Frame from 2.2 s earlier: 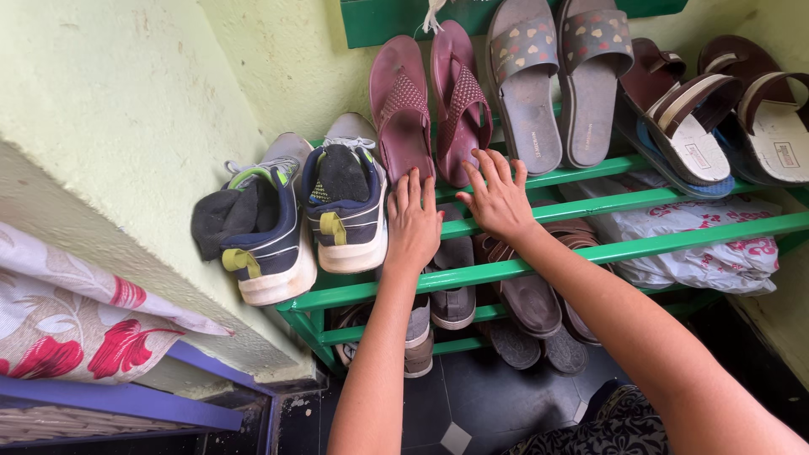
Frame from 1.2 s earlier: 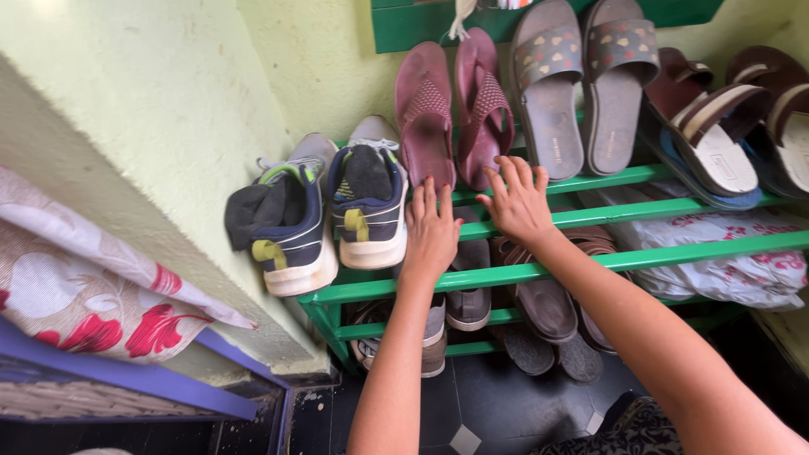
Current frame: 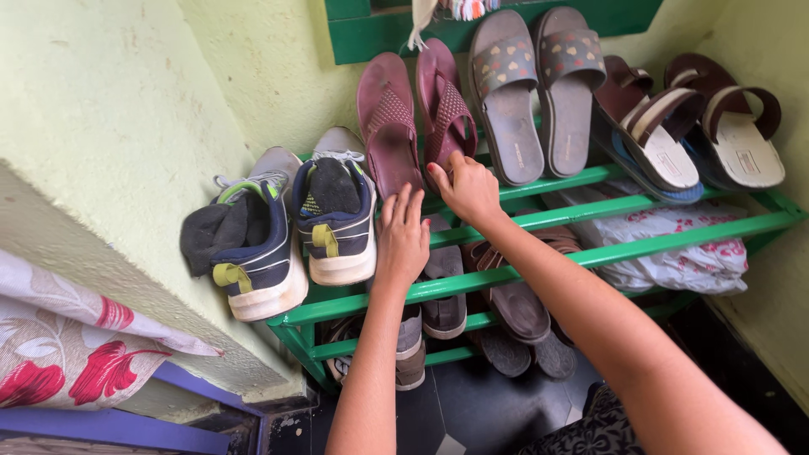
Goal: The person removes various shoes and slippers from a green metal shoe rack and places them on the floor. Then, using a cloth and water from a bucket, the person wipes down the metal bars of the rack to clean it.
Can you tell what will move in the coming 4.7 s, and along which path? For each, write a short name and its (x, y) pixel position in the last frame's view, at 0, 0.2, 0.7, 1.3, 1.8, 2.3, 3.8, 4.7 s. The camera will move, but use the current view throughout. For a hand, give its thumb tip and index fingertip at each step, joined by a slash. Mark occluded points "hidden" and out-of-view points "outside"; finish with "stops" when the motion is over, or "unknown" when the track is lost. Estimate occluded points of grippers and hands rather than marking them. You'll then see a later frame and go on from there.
pair of maroon flip-flops: (418, 121) (418, 118) (413, 120) (448, 144) (613, 167) (743, 406) (660, 392) (660, 392)
pair of grey heart-print slides: (537, 92) (537, 92) (537, 92) (537, 92) (537, 92) (537, 92) (535, 77) (631, 43)
left hand: (427, 222)/(418, 192) (417, 221)/(420, 200) (414, 222)/(417, 199) (410, 214)/(416, 200) (436, 211)/(434, 197) (554, 253)/(541, 218) (508, 189)/(476, 151) (497, 190)/(472, 160)
right hand: (430, 167)/(453, 172) (411, 154)/(446, 162) (417, 147)/(429, 156) (458, 165)/(473, 173) (655, 214)/(680, 216) outside (537, 113)/(559, 113) (645, 27)/(664, 36)

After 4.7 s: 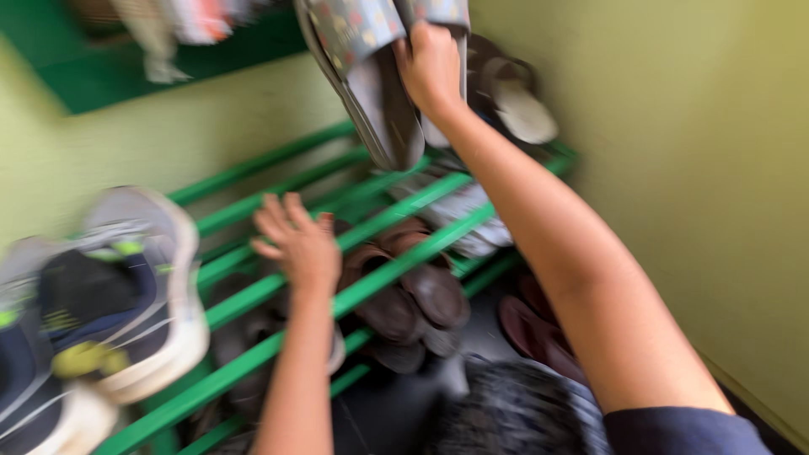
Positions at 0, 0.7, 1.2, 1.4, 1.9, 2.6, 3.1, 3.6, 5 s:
pair of grey heart-print slides: (386, 57) (641, 327) (645, 396) (643, 434) stops
pair of brown and cream sandals: (508, 91) (508, 91) (508, 91) (508, 91) (466, 110) (469, 100) (506, 76) (658, 194) (587, 344)
left hand: (327, 218)/(289, 197) (353, 233)/(336, 232) unknown
right hand: (398, 39)/(416, 44) (626, 331)/(636, 334) (629, 357)/(635, 358) (605, 281)/(611, 284) (492, 109)/(498, 100) (468, 93)/(484, 85) (513, 72)/(523, 60) (697, 202)/(704, 188) (492, 145)/(491, 134)

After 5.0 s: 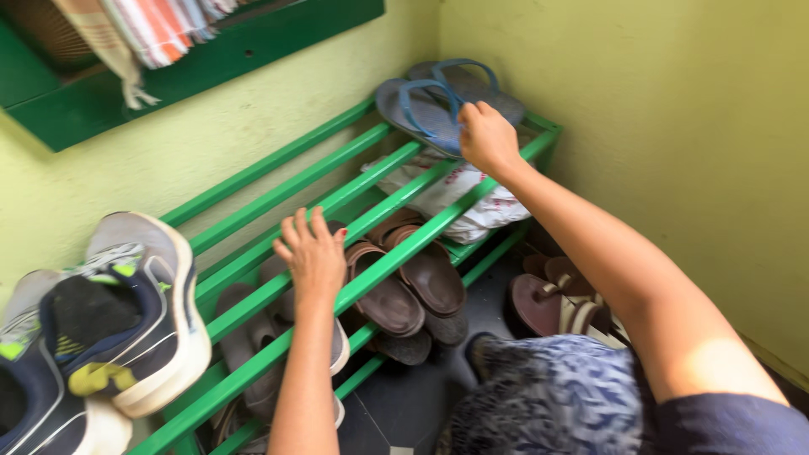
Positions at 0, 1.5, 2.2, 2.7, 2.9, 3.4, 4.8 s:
pair of blue flip-flops: (445, 105) (449, 111) (491, 127) (638, 264) (635, 310) (617, 329) (617, 329)
left hand: (343, 232)/(315, 210) (349, 245)/(325, 224) stops
right hand: (470, 131)/(468, 119) (452, 106)/(467, 102) (503, 112)/(519, 105) (657, 261)/(676, 258) (643, 310)/(662, 306) (558, 260)/(575, 258) (395, 270)/(399, 263)

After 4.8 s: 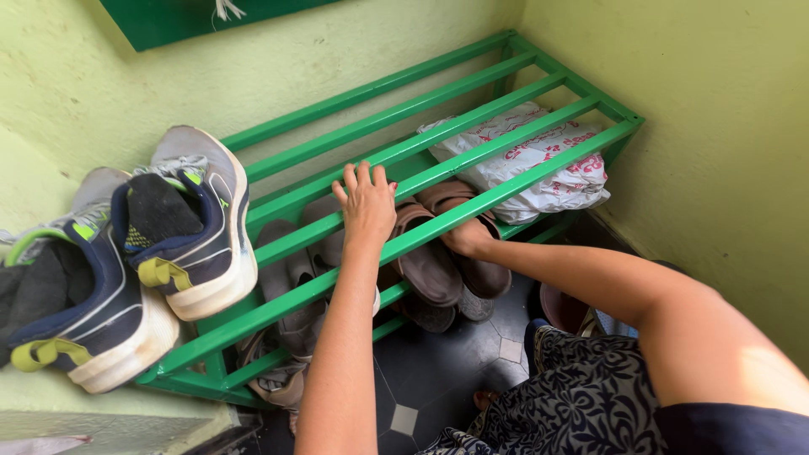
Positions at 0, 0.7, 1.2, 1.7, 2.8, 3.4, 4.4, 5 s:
pair of brown double-strap sandals: (442, 246) (561, 307) (678, 322) (662, 317) hidden hidden hidden hidden
pair of grey slip-on shoes: (310, 272) (310, 272) (310, 272) (310, 272) (310, 272) (321, 278) (382, 333) (422, 401)
left hand: (395, 185)/(380, 173) (389, 179)/(373, 167) (386, 184)/(369, 175) (392, 183)/(373, 169) (361, 302)/(360, 298) (328, 268)/(327, 280) (371, 353)/(367, 357) (418, 417)/(417, 415)
right hand: (441, 229)/(445, 223) (578, 325)/(599, 328) (690, 340)/(718, 356) (667, 334)/(681, 313) (363, 204)/(362, 201) (358, 201)/(354, 197) stops

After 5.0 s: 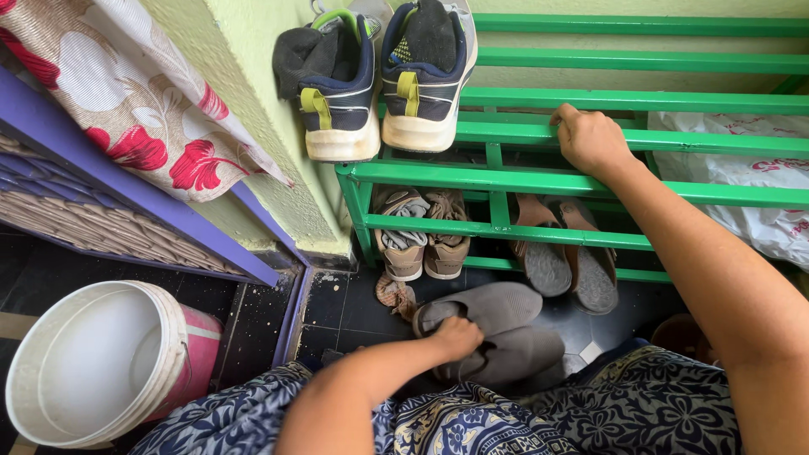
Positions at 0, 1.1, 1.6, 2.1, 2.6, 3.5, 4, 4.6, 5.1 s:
small tan cloth: (397, 296) (420, 349) (511, 223) (487, 225) (471, 231) (517, 218) (499, 224) stops
left hand: (470, 344)/(469, 343) (437, 307)/(433, 306) (482, 225)/(484, 228) (467, 200)/(466, 203) (464, 210)/(465, 207) (488, 215)/(490, 198) (505, 232)/(509, 209) (410, 46)/(365, 57) (387, 61)/(375, 53)

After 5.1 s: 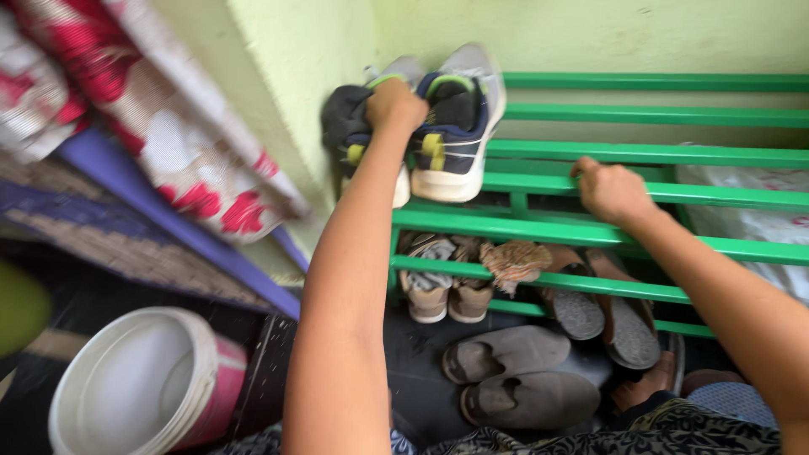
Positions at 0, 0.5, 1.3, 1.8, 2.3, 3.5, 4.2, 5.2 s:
pair of navy and grey sneakers: (415, 126) (460, 208) (364, 359) (364, 354) (371, 339) stops
small tan cloth: (514, 263) (514, 263) (514, 263) (514, 263) (522, 262) (541, 240) (557, 217) (588, 229)
left hand: (417, 105)/(406, 97) (396, 218)/(370, 210) (357, 353)/(351, 342) (360, 342)/(359, 336) (491, 240)/(488, 233) (515, 211)/(517, 207) (475, 201)/(475, 192) (562, 234)/(561, 203)
right hand: (583, 177)/(578, 172) (582, 172)/(588, 165) (586, 163)/(578, 162) (584, 169)/(577, 168) (586, 165)/(583, 157) (550, 227)/(548, 230) (569, 187)/(566, 172) (692, 220)/(690, 201)

